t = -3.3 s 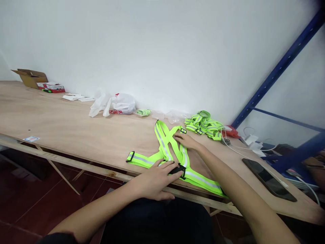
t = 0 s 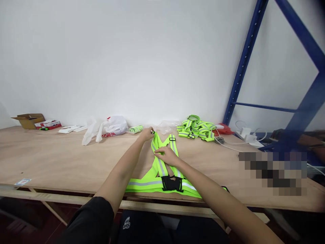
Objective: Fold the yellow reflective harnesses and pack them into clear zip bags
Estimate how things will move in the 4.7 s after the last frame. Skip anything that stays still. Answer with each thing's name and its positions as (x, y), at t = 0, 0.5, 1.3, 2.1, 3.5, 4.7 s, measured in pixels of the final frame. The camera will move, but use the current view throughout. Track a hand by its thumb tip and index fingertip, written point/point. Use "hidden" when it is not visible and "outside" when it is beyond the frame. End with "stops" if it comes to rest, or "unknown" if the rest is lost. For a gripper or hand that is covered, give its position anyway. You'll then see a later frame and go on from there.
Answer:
left hand: (155, 134)/(154, 131) (160, 134)/(161, 131) (166, 150)/(165, 145) (131, 165)/(137, 157) (133, 187)/(138, 176) (130, 188)/(134, 175)
right hand: (155, 154)/(153, 151) (155, 153)/(158, 147) (156, 156)/(158, 146) (210, 177)/(205, 168) (220, 194)/(212, 181) (205, 185)/(201, 168)

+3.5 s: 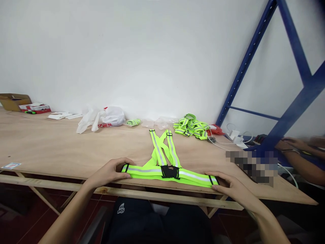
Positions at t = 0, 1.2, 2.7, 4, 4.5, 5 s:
yellow reflective harness: (166, 163) (167, 160) (164, 161) (171, 161) (170, 161) (165, 153)
left hand: (132, 175)/(136, 166) (129, 177)/(132, 165) (130, 162)/(132, 156) (190, 188)/(186, 181) (188, 195)/(183, 183) (183, 199)/(184, 183)
right hand: (210, 184)/(204, 174) (198, 176)/(195, 162) (176, 178)/(167, 174) (213, 188)/(206, 177) (203, 169)/(200, 157) (155, 174)/(152, 163)

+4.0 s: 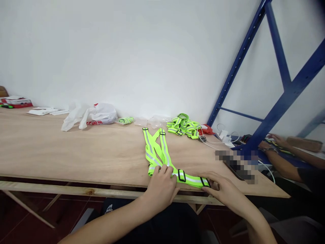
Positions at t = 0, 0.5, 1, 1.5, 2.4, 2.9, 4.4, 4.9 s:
yellow reflective harness: (162, 160) (161, 160) (156, 152) (156, 151) (157, 155) (154, 162) (155, 156) (156, 159)
left hand: (180, 187)/(176, 180) (178, 193)/(173, 181) (172, 198)/(174, 182) (153, 171)/(156, 174) (152, 174)/(155, 171) (147, 187)/(149, 183) (153, 162)/(152, 161) (151, 172)/(154, 164)
right hand: (201, 186)/(196, 175) (192, 168)/(190, 156) (145, 174)/(142, 162) (148, 161)/(144, 158) (160, 186)/(158, 166) (160, 188)/(152, 176) (162, 166)/(160, 160) (159, 186)/(159, 163)

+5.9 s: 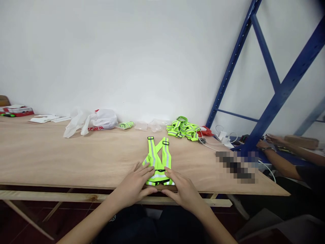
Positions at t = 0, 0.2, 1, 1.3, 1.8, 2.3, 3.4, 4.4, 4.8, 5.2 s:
yellow reflective harness: (159, 165) (159, 165) (162, 167) (163, 168) (162, 167) (161, 167) (162, 162) (161, 168) (161, 177) (164, 172)
left hand: (155, 188)/(157, 173) (154, 191)/(159, 173) (155, 174)/(155, 178) (158, 169)/(157, 176) (157, 167)/(158, 167) (159, 189)/(156, 175) (158, 164)/(156, 167) (157, 174)/(156, 171) (155, 189)/(158, 181) (159, 168)/(156, 174)
right hand: (164, 190)/(163, 175) (164, 190)/(163, 175) (169, 176)/(167, 176) (169, 174)/(168, 176) (170, 171)/(170, 165) (169, 179)/(166, 169) (167, 164)/(168, 165) (166, 174)/(164, 169) (170, 190)/(166, 178) (169, 177)/(166, 171)

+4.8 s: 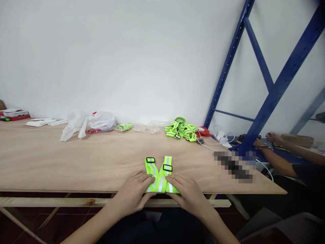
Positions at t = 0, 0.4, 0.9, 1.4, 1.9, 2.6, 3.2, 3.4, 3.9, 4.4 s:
yellow reflective harness: (159, 179) (162, 173) (160, 170) (162, 170) (157, 170) (154, 170) (155, 172) (156, 172) stops
left hand: (153, 191)/(157, 183) (157, 169)/(154, 176) (157, 156)/(151, 158) (159, 161)/(157, 159) (159, 156)/(157, 154) (155, 161)/(152, 162) (154, 158)/(155, 161) (154, 162)/(154, 166) (155, 183)/(157, 164) (156, 182)/(160, 162)
right hand: (168, 192)/(164, 179) (167, 178)/(165, 172) (164, 165)/(162, 164) (165, 163)/(167, 162) (161, 162)/(161, 163) (160, 164)/(160, 168) (159, 163)/(156, 163) stops

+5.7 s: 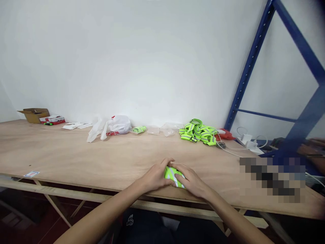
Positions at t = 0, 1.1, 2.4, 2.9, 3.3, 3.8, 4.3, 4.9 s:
yellow reflective harness: (174, 177) (194, 159) (193, 159) (193, 159) (188, 162) (183, 164) (176, 165) (175, 165)
clear zip bag: hidden (161, 131) (169, 152) (172, 154) (172, 157) (168, 157) (162, 158) (162, 158)
left hand: (175, 185)/(175, 161) (166, 134)/(167, 132) (160, 156)/(158, 150) (180, 167)/(187, 146) (179, 170)/(186, 146) (180, 175)/(184, 158) (178, 179)/(182, 160) (177, 179)/(182, 157)
right hand: (176, 175)/(168, 165) (195, 162)/(193, 153) (194, 162)/(193, 153) (194, 164)/(191, 154) (189, 168)/(185, 156) (182, 171)/(180, 158) (174, 168)/(178, 160) (178, 169)/(179, 160)

